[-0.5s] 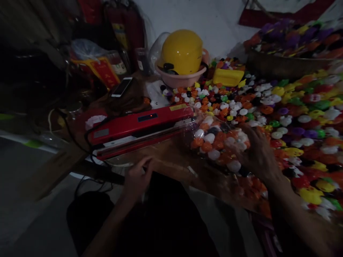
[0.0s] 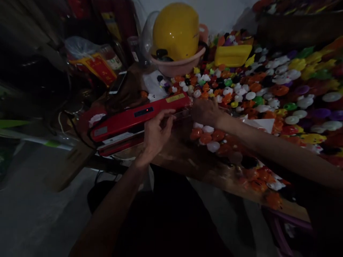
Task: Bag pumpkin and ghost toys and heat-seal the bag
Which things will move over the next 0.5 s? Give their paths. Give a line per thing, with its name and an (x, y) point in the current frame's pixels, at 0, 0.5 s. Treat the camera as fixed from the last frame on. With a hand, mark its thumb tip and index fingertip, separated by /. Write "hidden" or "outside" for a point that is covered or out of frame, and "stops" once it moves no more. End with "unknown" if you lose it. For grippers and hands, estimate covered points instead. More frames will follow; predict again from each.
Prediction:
left hand: (170, 117)/(173, 112) (185, 140)/(187, 133)

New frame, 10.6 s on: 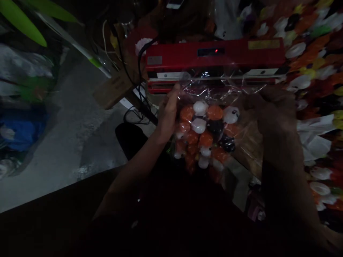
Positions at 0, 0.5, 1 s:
clear plastic bag of pumpkin and ghost toys: (208, 128) (220, 130) (237, 126)
left hand: (177, 84)/(185, 94) (194, 85)/(195, 94) (205, 79)/(209, 84)

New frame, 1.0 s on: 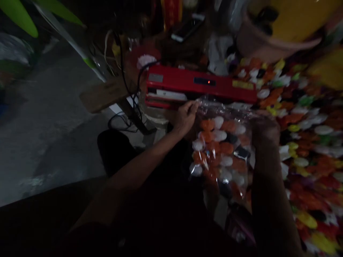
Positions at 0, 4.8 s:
clear plastic bag of pumpkin and ghost toys: (221, 148) (200, 153)
left hand: (198, 105)/(201, 110) (184, 108)/(181, 110)
right hand: (254, 124)/(256, 119) (234, 118)/(233, 125)

